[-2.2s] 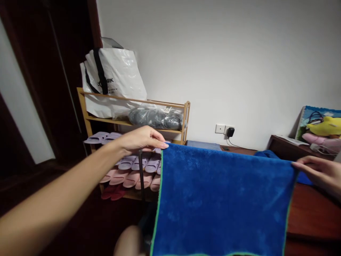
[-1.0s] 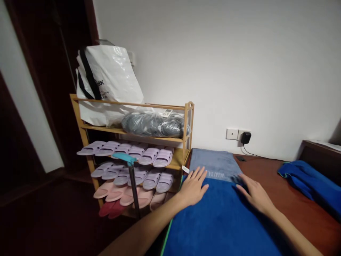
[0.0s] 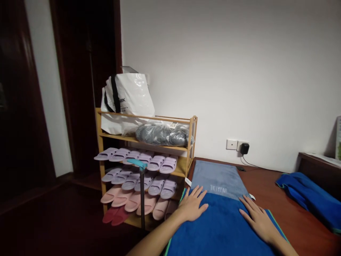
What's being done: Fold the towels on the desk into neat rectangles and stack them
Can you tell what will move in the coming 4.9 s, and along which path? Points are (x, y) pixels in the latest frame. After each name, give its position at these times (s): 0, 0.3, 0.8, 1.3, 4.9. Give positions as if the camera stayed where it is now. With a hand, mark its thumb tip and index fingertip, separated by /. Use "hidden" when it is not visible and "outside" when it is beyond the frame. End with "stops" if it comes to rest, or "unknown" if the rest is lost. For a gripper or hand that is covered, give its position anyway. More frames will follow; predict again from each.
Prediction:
blue towel with green trim: (224, 229) (224, 239) (228, 254) (227, 251) (223, 201)
left hand: (209, 205)/(208, 191) (209, 216)/(209, 199) (207, 225)/(207, 205) (186, 206)/(187, 204) (203, 173)/(200, 165)
right hand: (242, 212)/(240, 198) (246, 223)/(243, 207) (268, 239)/(261, 218) (278, 239)/(272, 225) (242, 175)/(244, 173)

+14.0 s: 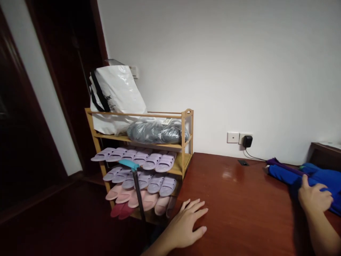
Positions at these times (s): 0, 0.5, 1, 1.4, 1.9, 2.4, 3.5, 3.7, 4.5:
plain bright blue towel: (314, 188) (295, 207) (220, 248) outside outside outside outside outside outside
bundle of rolled purple and blue towels: (288, 172) (323, 201) stops
left hand: (204, 233)/(211, 211) (204, 230)/(208, 214) outside outside (191, 202)/(194, 204) outside outside outside outside/(225, 248)
right hand: (305, 185)/(306, 178) (293, 210)/(292, 188) outside outside outside outside (250, 247)/(244, 221) (259, 246)/(254, 223) (238, 234)/(239, 214)

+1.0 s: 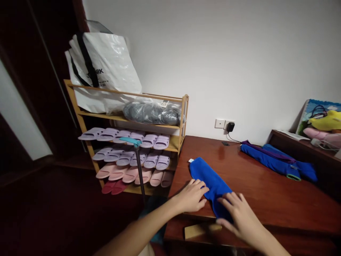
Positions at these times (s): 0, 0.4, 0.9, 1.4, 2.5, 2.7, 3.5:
plain bright blue towel: (212, 185) (214, 193) (229, 203) (229, 199) (212, 197) (218, 203) (231, 203)
left hand: (207, 201)/(211, 192) (200, 212)/(202, 200) (191, 164)/(193, 165) (235, 190)/(239, 182) (195, 226)/(200, 215) (201, 225)/(206, 210) (212, 196)/(214, 184)
right hand: (221, 216)/(218, 199) (244, 213)/(237, 208) (250, 198)/(240, 195) (269, 201)/(268, 192) (227, 186)/(224, 175) (232, 185)/(230, 176) (221, 180)/(221, 171)

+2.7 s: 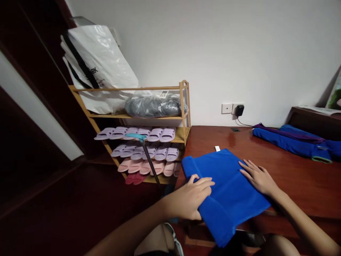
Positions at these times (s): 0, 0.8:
plain bright blue towel: (226, 191) (241, 191)
left hand: (207, 214)/(212, 199) (218, 185)/(220, 172)
right hand: (242, 172)/(240, 162) (229, 167)/(230, 158)

